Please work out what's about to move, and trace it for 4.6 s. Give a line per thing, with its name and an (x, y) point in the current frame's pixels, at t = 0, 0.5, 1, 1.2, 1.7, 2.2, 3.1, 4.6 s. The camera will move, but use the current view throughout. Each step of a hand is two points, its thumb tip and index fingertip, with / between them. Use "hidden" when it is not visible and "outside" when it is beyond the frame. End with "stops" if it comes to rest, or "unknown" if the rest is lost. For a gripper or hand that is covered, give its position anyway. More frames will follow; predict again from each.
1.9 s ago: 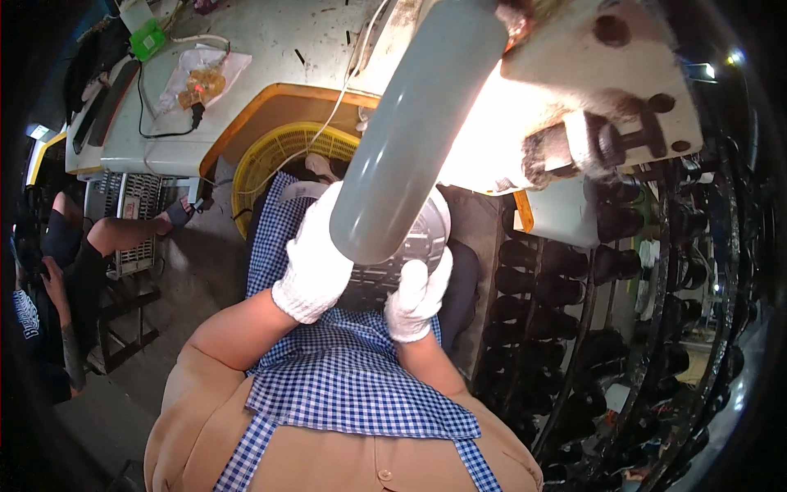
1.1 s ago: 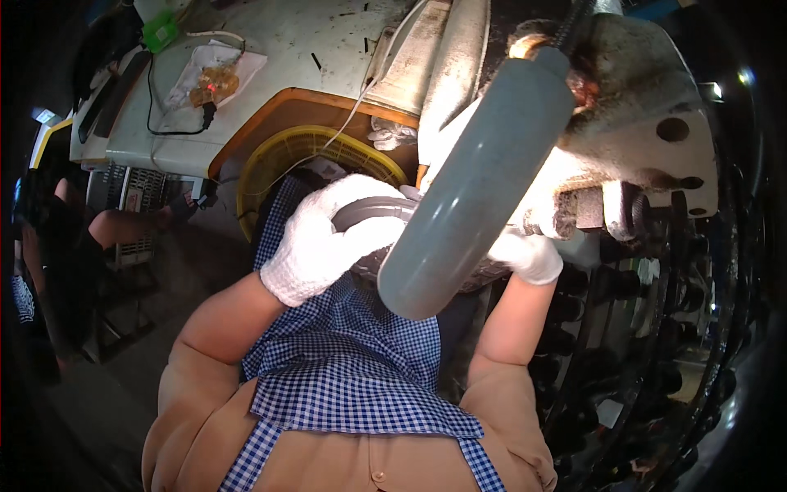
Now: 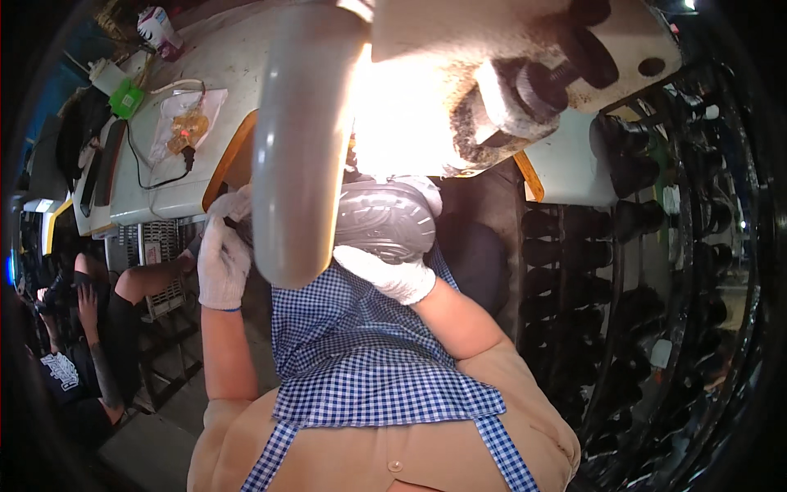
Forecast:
black shoe: (350, 221) (410, 210) (456, 252) (557, 280) (638, 259) stops
black shoe: hidden hidden hidden hidden (643, 309) (494, 270) (471, 230) (393, 261)
left hand: (217, 211)/(236, 188) (401, 236)/(389, 183) (366, 235)/(391, 205) (368, 237)/(366, 218) (374, 248)/(375, 237) (400, 234)/(422, 224) (396, 269)/(411, 187) (337, 224)/(349, 199)
right hand: (339, 254)/(340, 201) (416, 244)/(420, 184) (563, 258)/(550, 232) (608, 321)/(614, 307) (605, 290)/(630, 285) (559, 321)/(575, 301) (544, 285)/(533, 231) (405, 253)/(423, 218)

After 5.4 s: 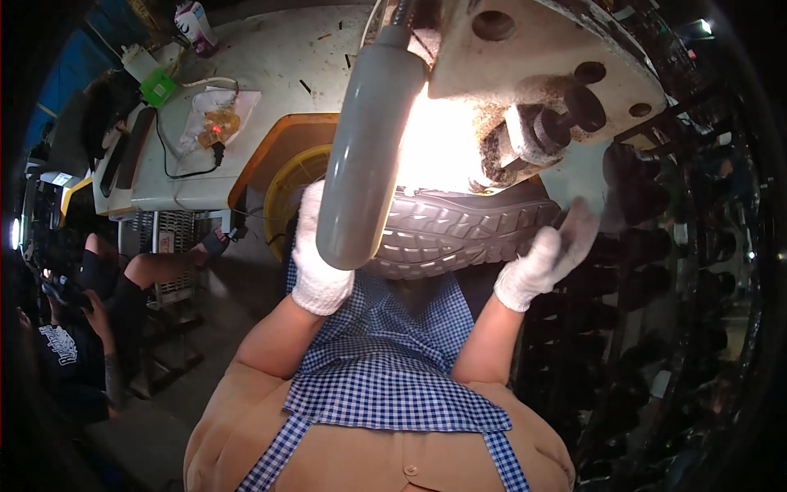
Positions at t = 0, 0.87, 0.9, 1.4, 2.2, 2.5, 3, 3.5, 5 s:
black shoe: (449, 231) (372, 228) (373, 227) (452, 230) (656, 348) (644, 329) (644, 329) (644, 329) hidden
black shoe: hidden hidden hidden hidden hidden (648, 359) (641, 370) (465, 310) (382, 232)
left hand: (338, 214)/(337, 181) (261, 197)/(275, 178) (264, 196)/(277, 178) (421, 239)/(410, 198) (389, 261)/(392, 244) (413, 271)/(412, 258) (415, 275)/(415, 266) (383, 238)/(413, 225) (284, 225)/(309, 182)
right hand: (537, 220)/(590, 205) (372, 268)/(386, 215) (377, 270)/(385, 215) (477, 246)/(517, 195) (633, 342)/(648, 346) (608, 355)/(635, 350) (643, 364)/(653, 365) (547, 327)/(530, 298) (396, 279)/(399, 215)

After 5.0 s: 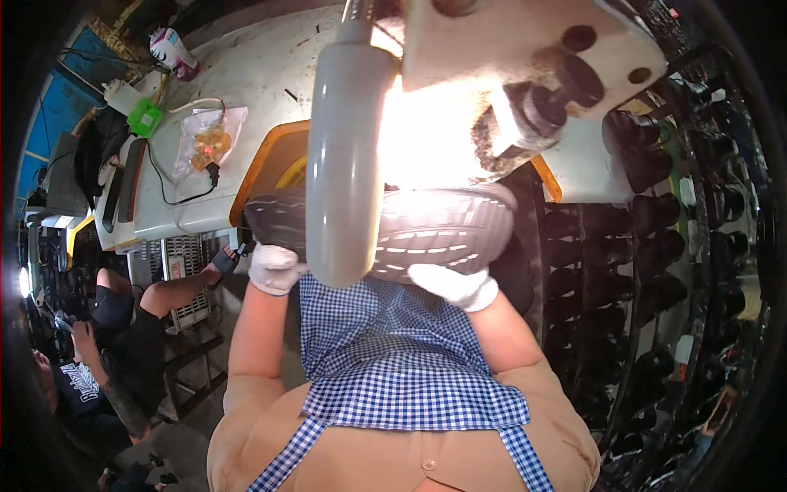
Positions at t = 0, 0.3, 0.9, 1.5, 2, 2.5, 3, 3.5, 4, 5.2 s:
black shoe: (387, 231) (350, 242) (417, 242) (408, 234) (457, 236) (414, 229) (407, 235) (463, 230) (583, 298) (662, 338)
left hand: (288, 237)/(308, 190) (269, 286)/(285, 223) (389, 223)/(387, 193) (402, 223)/(394, 186) (379, 219)/(384, 192) (288, 217)/(298, 192) (341, 231)/(348, 192) (428, 234)/(415, 206) (398, 257)/(391, 243) (390, 233)/(425, 213)
right hand: (407, 277)/(402, 212) (382, 277)/(366, 209) (425, 235)/(422, 182) (440, 232)/(436, 182) (591, 216)/(523, 163) (422, 248)/(427, 202) (412, 258)/(404, 213) (518, 243)/(524, 208) (619, 328)/(625, 312) (567, 314)/(574, 283)

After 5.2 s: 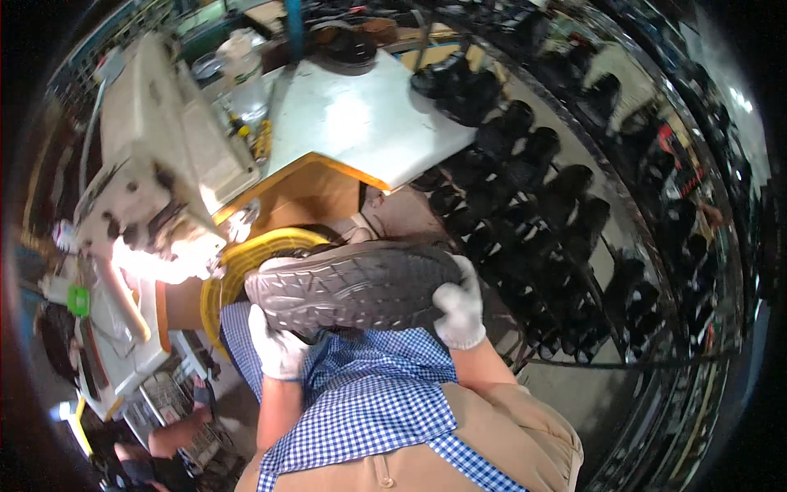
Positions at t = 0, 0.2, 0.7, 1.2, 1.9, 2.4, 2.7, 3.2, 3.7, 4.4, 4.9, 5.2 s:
black shoe: (357, 288) (315, 316) (331, 253) (284, 284) (247, 332) (284, 310) (272, 286) (280, 270) (254, 297) (265, 292) (262, 301) (242, 310)
left hand: (251, 304)/(273, 273) (223, 317)/(238, 295) (297, 315)/(287, 260) (223, 311)/(226, 280) (202, 331)/(219, 298) (242, 310)/(236, 295) (252, 290)/(229, 270) (214, 309)/(202, 291) (174, 313)/(174, 296) (256, 319)/(223, 274) (218, 341)/(199, 320) (187, 339)/(172, 317)
right hand: (429, 281)/(432, 248) (373, 383)/(347, 329) (411, 249)/(391, 227) (354, 282)/(340, 239) (255, 322)/(234, 295) (277, 300)/(271, 262) (251, 276)/(242, 256) (387, 194)/(341, 173) (273, 328)/(251, 269) (288, 305)/(282, 274) (289, 285)/(278, 245) (270, 316)/(270, 270)

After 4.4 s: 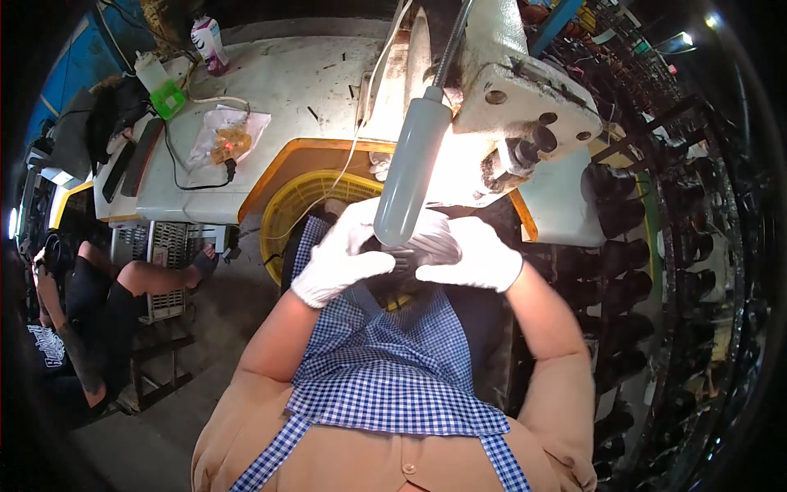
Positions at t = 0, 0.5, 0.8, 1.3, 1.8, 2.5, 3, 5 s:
black shoe: (412, 250) (406, 248) (378, 240) (387, 242) (359, 242) (441, 240) (497, 277) (628, 394)
left hand: (392, 268)/(382, 204) (330, 258)/(323, 224) (298, 233)/(296, 200) (319, 240)/(314, 206) (279, 249)/(280, 222) (422, 253)/(411, 213) (358, 244)/(399, 231) (390, 311)/(402, 254)
right hand: (424, 276)/(428, 244) (435, 260)/(443, 219) (388, 270)/(416, 231) (417, 271)/(428, 256) (360, 271)/(382, 227) (440, 253)/(471, 202) (534, 297)/(536, 274) (486, 317)/(478, 271)

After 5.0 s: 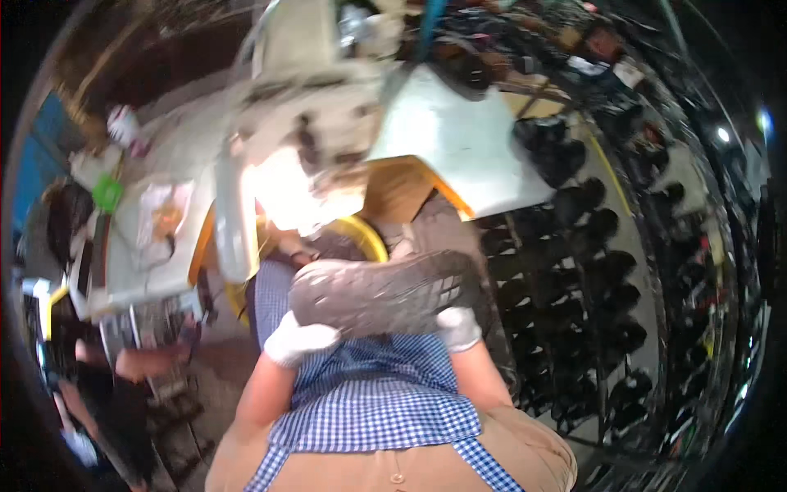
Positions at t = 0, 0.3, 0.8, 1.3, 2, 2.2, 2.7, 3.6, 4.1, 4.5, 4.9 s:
black shoe: (384, 295) (411, 251) (378, 263) (295, 279) (343, 278) (350, 281) (331, 264) (347, 270) (321, 277) (352, 245) (394, 257)
left hand: (331, 331)/(334, 274) (370, 303)/(375, 227) (327, 303)/(322, 241) (231, 322)/(229, 264) (310, 267)/(310, 245) (309, 267)/(306, 242) (324, 265)/(310, 240) (253, 274)/(257, 257) (208, 279)/(219, 263) (348, 273)/(332, 233) (311, 269)/(327, 252)
right hand: (437, 309)/(419, 266) (477, 271)/(468, 231) (438, 284)/(445, 229) (318, 309)/(302, 258) (350, 279)/(345, 251) (371, 281)/(375, 256) (356, 261)/(346, 224) (376, 264)/(385, 221) (311, 300)/(306, 250) (360, 278)/(359, 225) (478, 247)/(474, 220)

